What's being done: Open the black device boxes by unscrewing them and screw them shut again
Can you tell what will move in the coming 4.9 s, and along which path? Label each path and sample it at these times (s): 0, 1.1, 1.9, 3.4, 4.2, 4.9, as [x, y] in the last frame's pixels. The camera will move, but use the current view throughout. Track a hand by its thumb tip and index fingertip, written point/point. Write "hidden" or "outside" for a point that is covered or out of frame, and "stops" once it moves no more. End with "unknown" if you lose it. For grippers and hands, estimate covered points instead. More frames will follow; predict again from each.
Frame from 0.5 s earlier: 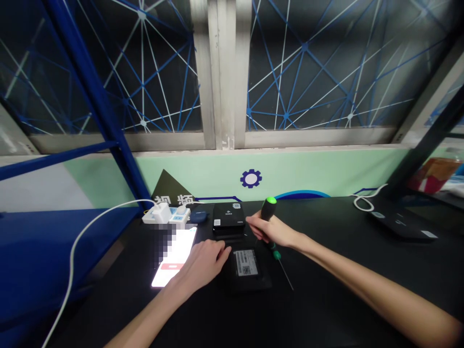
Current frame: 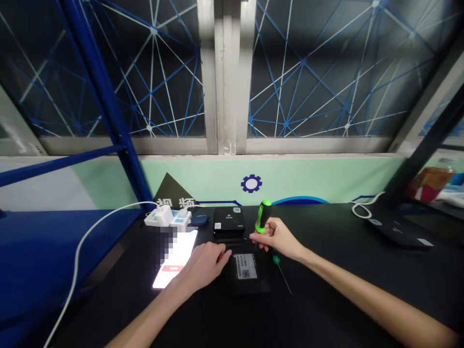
bright green and black screwdriver: [261, 224] [262, 225] [262, 228] [264, 226] [263, 226] [280, 225]
right hand: [250, 238]/[257, 234] [253, 241]/[258, 241] [255, 239]/[257, 245] [256, 238]/[255, 242] [259, 239]/[257, 240] [268, 232]/[265, 236]

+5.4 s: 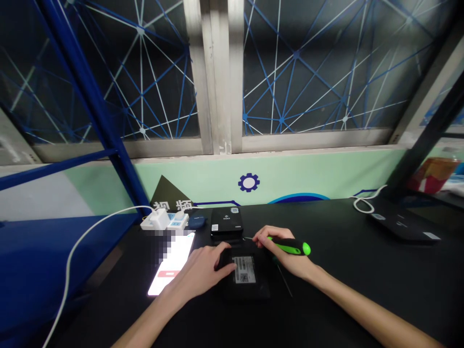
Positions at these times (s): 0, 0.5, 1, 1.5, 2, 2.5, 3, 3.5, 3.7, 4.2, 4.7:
bright green and black screwdriver: [281, 244] [288, 245] [293, 236] [271, 230] [265, 238] [263, 237] [265, 232] [261, 232] [259, 234] [258, 229] [257, 227]
left hand: [233, 264]/[232, 252] [233, 264]/[215, 270] [233, 265]/[228, 255] [233, 264]/[226, 255] [233, 264]/[216, 272] [234, 263]/[217, 272] [231, 256]/[217, 271] stops
right hand: [260, 236]/[263, 251] [264, 232]/[267, 251] [274, 225]/[283, 255] [249, 225]/[263, 252] [249, 255]/[260, 250] [254, 255]/[257, 254] [256, 249]/[256, 245] [258, 244]/[255, 251] [257, 249]/[255, 251] [257, 245]/[251, 245] [256, 243]/[251, 244]

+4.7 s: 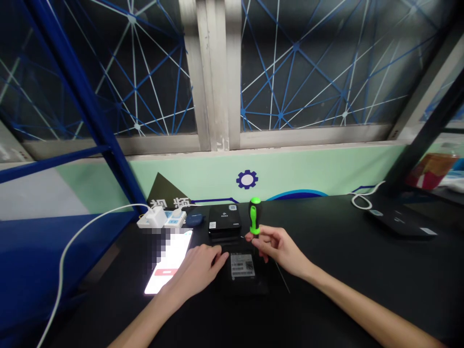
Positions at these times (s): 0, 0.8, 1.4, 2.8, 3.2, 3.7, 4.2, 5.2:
bright green and black screwdriver: [254, 224] [272, 221] [280, 237] [289, 228] [295, 221] [285, 242] [280, 249] [282, 252]
black box cover with white label: [242, 268] [242, 268] [243, 269] [242, 278] [241, 276] stops
left hand: [227, 252]/[215, 268] [231, 258]/[215, 268] [232, 262]/[213, 272] [228, 259]/[223, 257] [230, 258]/[223, 257] [233, 265]/[225, 255] [233, 265]/[228, 252] [233, 264]/[228, 253]
right hand: [253, 241]/[249, 241] [262, 232]/[259, 236] [258, 234]/[259, 248] [273, 215]/[270, 231] [278, 207]/[281, 214] [274, 233]/[275, 223] [268, 233]/[272, 228] [260, 245]/[268, 253]

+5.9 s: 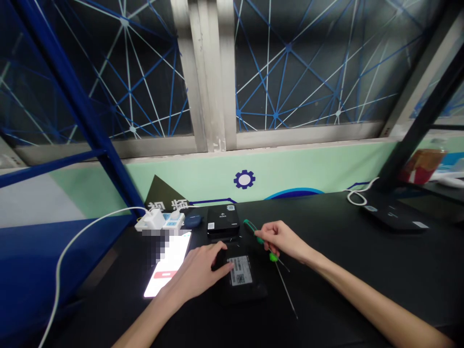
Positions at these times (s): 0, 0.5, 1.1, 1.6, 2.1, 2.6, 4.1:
small dark green screwdriver: [261, 240] [265, 210] [264, 220] [261, 219] [247, 215] [247, 218] [281, 237]
left hand: [232, 263]/[227, 253] [236, 278]/[232, 250] [235, 316]/[237, 250] [233, 313]/[236, 250] [233, 313]/[239, 253] [231, 314]/[239, 256] [216, 252]/[225, 248]
right hand: [255, 234]/[266, 244] [267, 216]/[269, 211] [259, 223]/[265, 217] [255, 225]/[260, 221] [240, 215]/[244, 210] [238, 217]/[247, 217] [277, 237]/[272, 223]

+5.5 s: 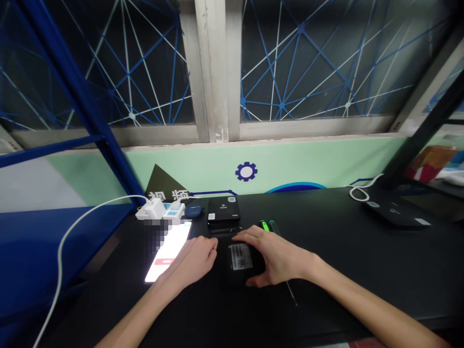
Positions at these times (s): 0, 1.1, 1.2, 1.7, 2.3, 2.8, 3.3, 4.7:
black box cover with white label: [240, 259] [241, 246] [241, 245] [237, 225] [231, 213] stops
right hand: [254, 288]/[233, 240] [258, 272]/[252, 237] [258, 269]/[254, 235] [249, 245]/[248, 219] [238, 227]/[240, 207] [239, 230]/[234, 205] [260, 235]/[258, 237] [255, 256]/[252, 248]

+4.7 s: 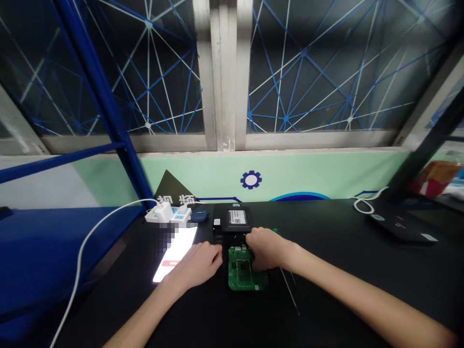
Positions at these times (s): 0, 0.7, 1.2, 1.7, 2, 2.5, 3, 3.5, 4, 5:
green circuit board: [247, 268] [247, 267] [269, 242] [295, 220] [287, 225] [262, 250] [252, 261] [252, 266] [251, 266] [252, 269]
right hand: [258, 262]/[256, 254] [263, 265]/[261, 259] [270, 243]/[272, 242] [282, 222]/[282, 224] [276, 234]/[284, 232] [264, 251]/[265, 250] [263, 261]/[263, 258] [264, 262]/[264, 259] [267, 262]/[265, 260] [266, 263]/[265, 263]

